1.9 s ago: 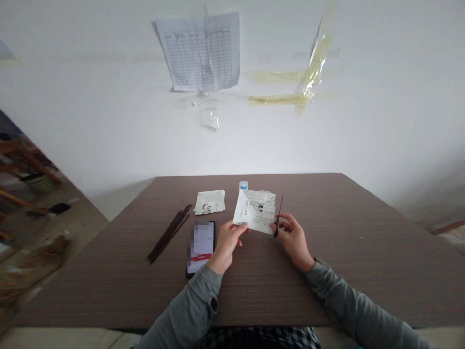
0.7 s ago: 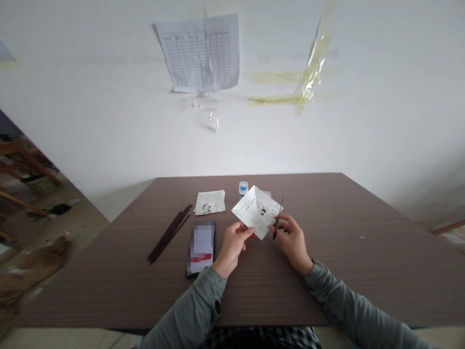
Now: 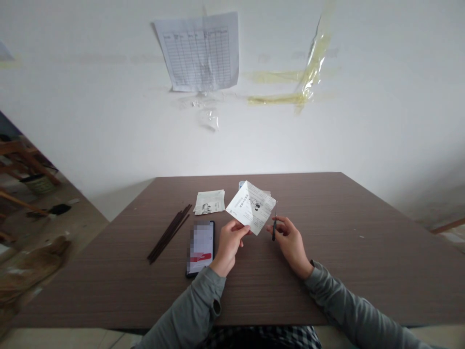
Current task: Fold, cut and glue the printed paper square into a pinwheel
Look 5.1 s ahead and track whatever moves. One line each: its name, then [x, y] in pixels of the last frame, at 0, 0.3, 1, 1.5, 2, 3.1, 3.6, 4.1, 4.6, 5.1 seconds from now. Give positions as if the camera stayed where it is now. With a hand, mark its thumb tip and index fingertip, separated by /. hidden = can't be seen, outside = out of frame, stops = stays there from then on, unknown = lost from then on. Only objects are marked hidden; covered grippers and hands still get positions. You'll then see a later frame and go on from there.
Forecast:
creased printed paper square: [251, 207] [243, 203] [234, 200] stops
black-handled scissors: [275, 225] [271, 237] [263, 242] [260, 244] stops
left hand: [253, 226]/[248, 226] [249, 219]/[242, 224] [242, 216]/[234, 219] stops
right hand: [265, 224]/[270, 220] [263, 231]/[264, 232] [254, 247]/[256, 245] [252, 252]/[255, 250] [251, 254]/[254, 250] stops

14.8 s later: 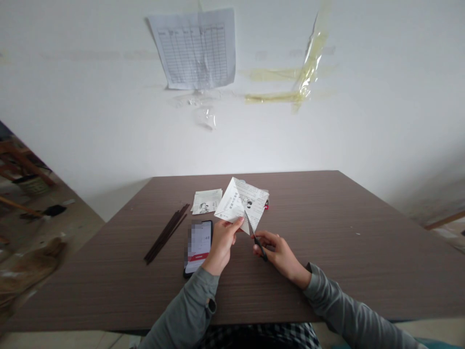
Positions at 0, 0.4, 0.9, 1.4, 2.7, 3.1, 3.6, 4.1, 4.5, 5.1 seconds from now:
creased printed paper square: [242, 204] [242, 204] [241, 205] [242, 206] [250, 215] [252, 218] [258, 209] [255, 207] stops
black-handled scissors: [255, 237] [255, 237] [255, 237] [255, 237] [285, 210] [281, 213] [287, 211] [277, 219] [273, 221] [273, 221]
left hand: [249, 217]/[240, 224] [251, 217]/[241, 225] [252, 216]/[241, 224] [249, 213]/[240, 223] [250, 224]/[244, 220] [251, 225]/[246, 222] [257, 232]/[252, 233] [247, 216]/[239, 222] [256, 220]/[250, 222] [255, 223]/[249, 224]
right hand: [249, 247]/[249, 244] [248, 247]/[249, 245] [248, 247]/[250, 244] [248, 246]/[250, 245] [277, 215]/[280, 209] [274, 220]/[276, 213] [276, 215]/[282, 210] [268, 224]/[272, 217] [263, 225]/[270, 220] [263, 223]/[270, 219]

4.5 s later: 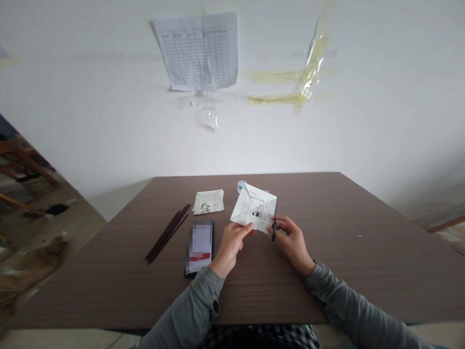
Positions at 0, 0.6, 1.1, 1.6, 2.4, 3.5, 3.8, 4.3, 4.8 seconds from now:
creased printed paper square: [254, 208] [254, 210] [255, 209] [247, 205] [233, 200] stops
black-handled scissors: [275, 223] [275, 223] [274, 222] [275, 227] [262, 241] stops
left hand: [258, 222]/[251, 223] [256, 225]/[251, 225] [260, 230]/[255, 229] [255, 225]/[248, 223] [244, 216]/[238, 218] stops
right hand: [264, 226]/[271, 221] [265, 224]/[272, 220] [263, 225]/[270, 221] [265, 225]/[269, 222] [255, 246]/[255, 243] [252, 251]/[252, 247] stops

